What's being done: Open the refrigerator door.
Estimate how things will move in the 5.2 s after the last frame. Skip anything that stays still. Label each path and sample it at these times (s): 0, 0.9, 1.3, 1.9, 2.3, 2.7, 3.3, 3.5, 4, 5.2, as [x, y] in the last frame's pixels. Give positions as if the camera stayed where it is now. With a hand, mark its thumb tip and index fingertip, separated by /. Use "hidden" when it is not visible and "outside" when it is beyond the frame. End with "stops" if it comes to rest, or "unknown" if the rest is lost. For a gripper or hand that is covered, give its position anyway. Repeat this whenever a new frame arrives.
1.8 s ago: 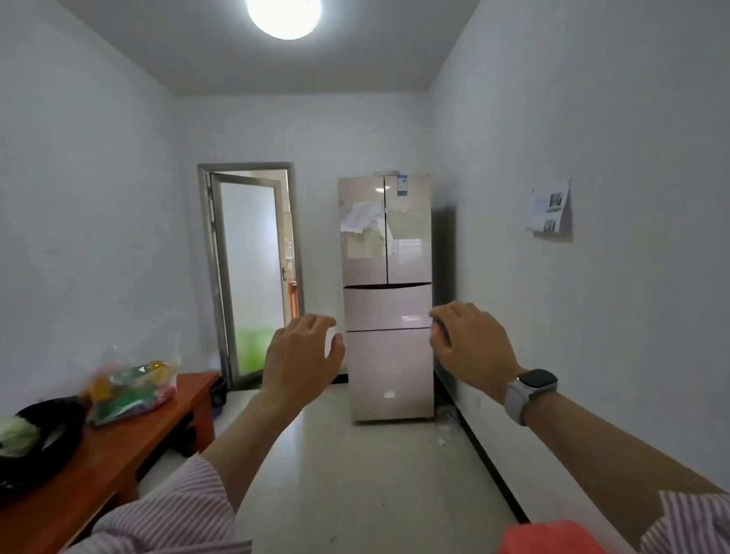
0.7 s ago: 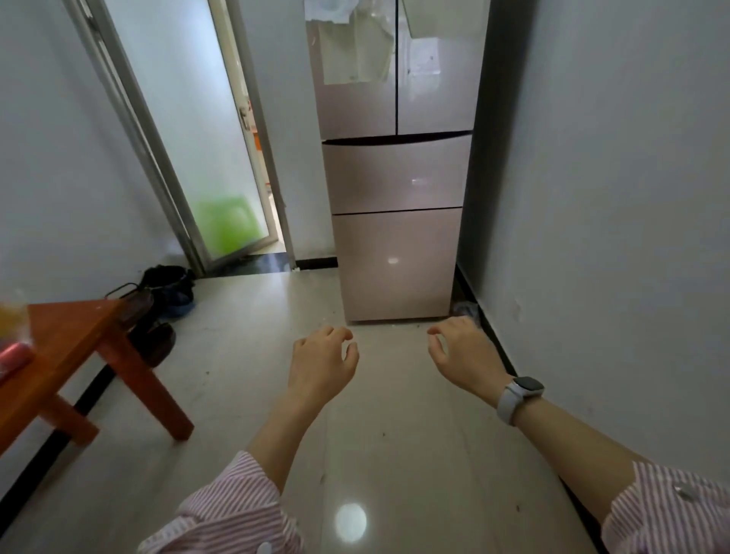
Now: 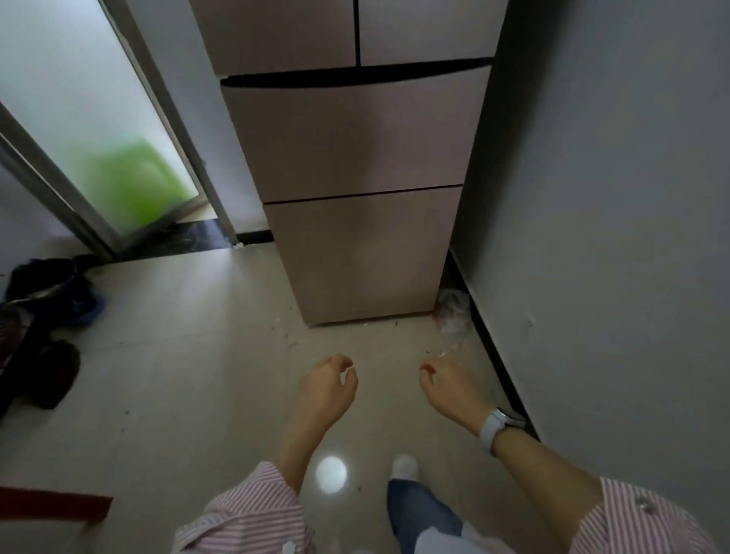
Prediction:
left upper refrigerator door: [279, 34] [279, 34] outside outside outside outside outside stops
right upper refrigerator door: [429, 31] [429, 31] [429, 31] [429, 31] [429, 31] [429, 31] [429, 31] [429, 31] outside outside
left hand: [351, 365]/[350, 359] [326, 77]/[327, 90] [333, 54]/[330, 60] [321, 67]/[322, 83] [299, 74]/[310, 77] [247, 86]/[251, 85] [209, 82]/[175, 38] [189, 86]/[149, 54] [297, 59]/[284, 30] [492, 63]/[512, 7]
right hand: [425, 368]/[423, 378] [374, 60]/[377, 38] [374, 51]/[379, 0] [374, 56]/[377, 1] [347, 42]/[352, 4] [318, 87]/[308, 49] [252, 87]/[224, 52] [249, 84]/[219, 66] [377, 27]/[369, 11] [556, 59]/[566, 13]

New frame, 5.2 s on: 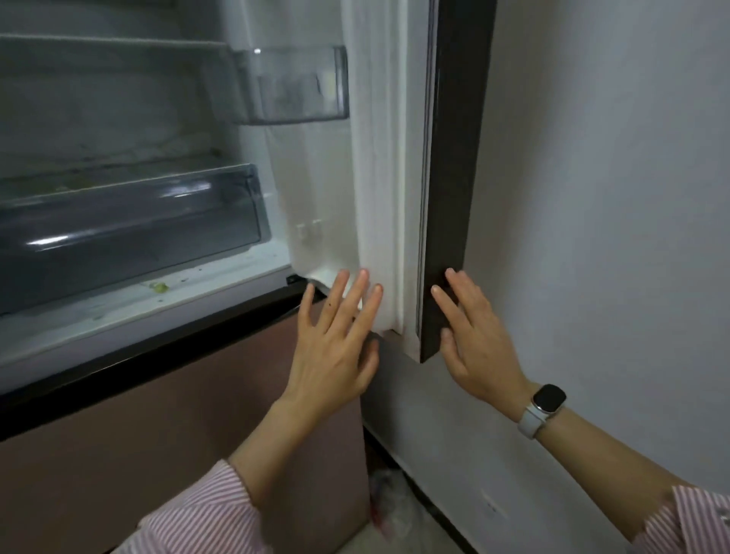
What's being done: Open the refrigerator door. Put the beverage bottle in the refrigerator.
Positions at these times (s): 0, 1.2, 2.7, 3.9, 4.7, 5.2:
right upper refrigerator door: [365, 160] [333, 229] hidden hidden hidden hidden
left hand: [372, 341]/[373, 285] [117, 546]/[108, 533] unknown
right hand: [444, 325]/[434, 280] [212, 450]/[199, 435] unknown

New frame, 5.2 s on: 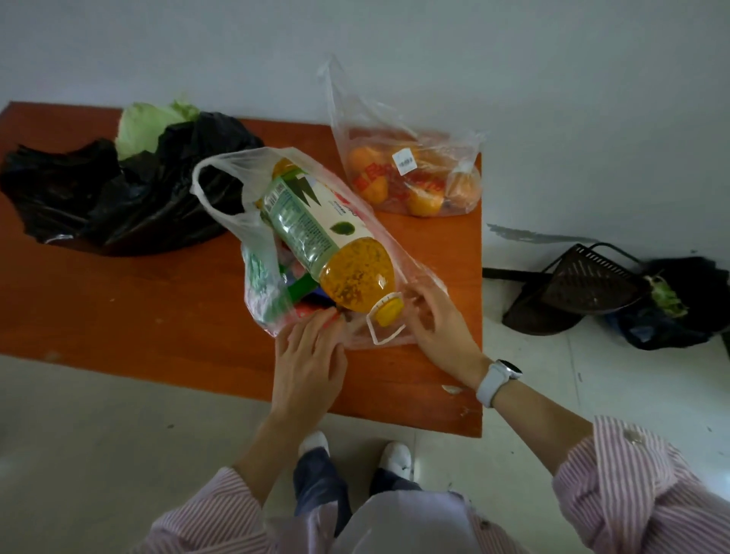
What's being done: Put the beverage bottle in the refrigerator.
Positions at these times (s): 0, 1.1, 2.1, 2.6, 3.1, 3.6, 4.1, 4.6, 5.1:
orange juice bottle: [324, 236] [326, 228] [341, 6] [530, 282] [463, 274] [457, 274] [463, 285] hidden hidden
translucent plastic shopping bag with green print: [306, 251] [257, 224] [257, 224] [257, 224] [257, 224] [257, 224] [257, 224] [257, 224] hidden
left hand: [338, 342]/[340, 319] [345, 289]/[352, 218] outside [557, 309]/[552, 178] [476, 301]/[476, 200] [437, 310]/[466, 202] [453, 313]/[484, 238] unknown
right hand: [402, 305]/[402, 284] [401, 220]/[397, 252] unknown

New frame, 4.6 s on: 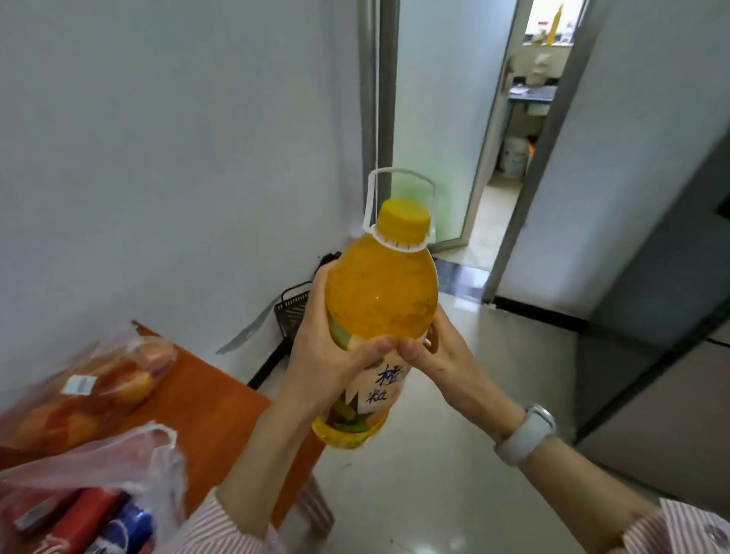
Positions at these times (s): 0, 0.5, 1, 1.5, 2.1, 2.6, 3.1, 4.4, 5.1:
orange juice bottle: [374, 331] outside outside hidden hidden hidden hidden outside outside
left hand: [407, 335]/[355, 255] outside unknown
right hand: [410, 339]/[403, 284] outside unknown

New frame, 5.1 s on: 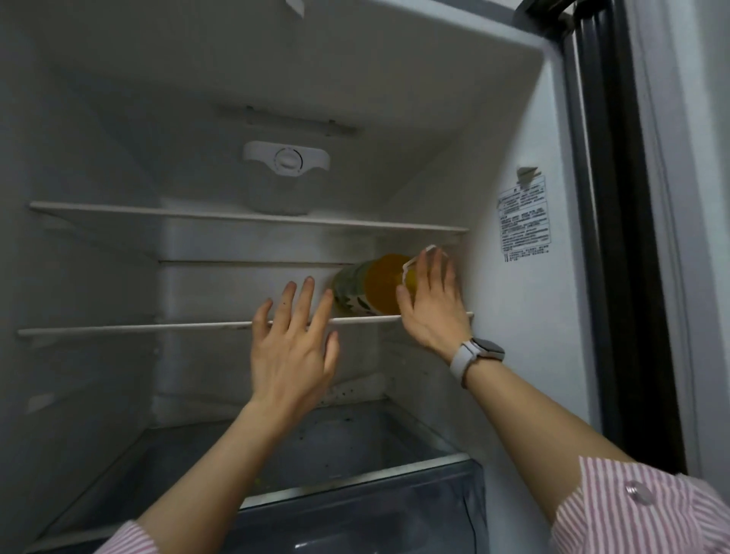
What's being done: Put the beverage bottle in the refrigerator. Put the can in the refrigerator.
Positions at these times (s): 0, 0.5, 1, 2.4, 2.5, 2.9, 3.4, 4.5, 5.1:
left hand: [332, 331]/[319, 299] [325, 357]/[319, 298] outside unknown
right hand: [402, 284]/[428, 247] [410, 321]/[415, 290] outside unknown

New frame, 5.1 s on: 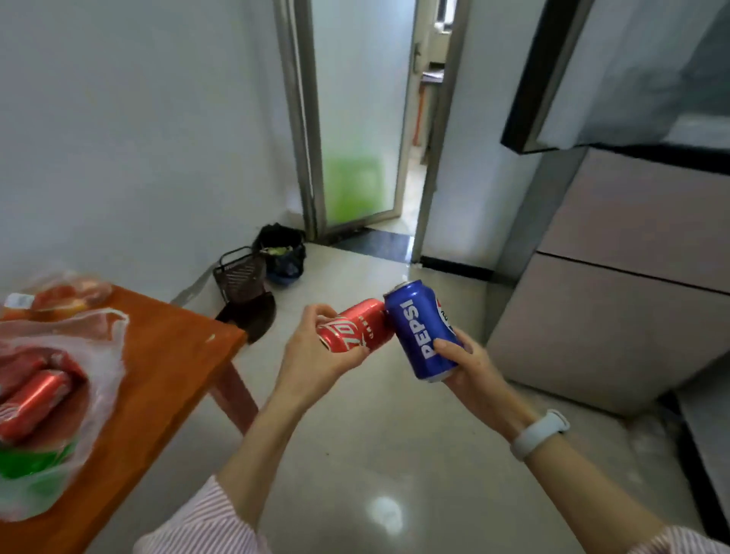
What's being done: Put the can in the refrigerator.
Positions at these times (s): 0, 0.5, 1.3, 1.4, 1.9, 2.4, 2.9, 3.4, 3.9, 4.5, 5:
red Coca-Cola can: [357, 328] outside [720, 21] [704, 30] [640, 81] [650, 77] [669, 71] hidden hidden hidden hidden
blue Pepsi can: [421, 331] outside outside outside [675, 73] [685, 76] [702, 72] hidden hidden hidden hidden
translucent plastic shopping bag with green print: [55, 406] [55, 406] [55, 406] [55, 406] [55, 406] [55, 406] [55, 406] [55, 406] [55, 406] [45, 426] [54, 434]
left hand: [370, 351]/[339, 310] outside [727, 37]/outside [711, 40]/outside [646, 74]/[626, 53] [654, 69]/[630, 35] [552, 169]/[515, 161] [283, 406]/[257, 399] [9, 404]/outside outside outside
right hand: [431, 345]/[421, 327] outside outside [723, 37]/outside [659, 88]/[660, 46] [677, 63]/[666, 42] [606, 146]/[577, 143] [344, 333]/[326, 333] [114, 324]/[94, 323] [61, 367]/[20, 341] [43, 351]/[29, 354]

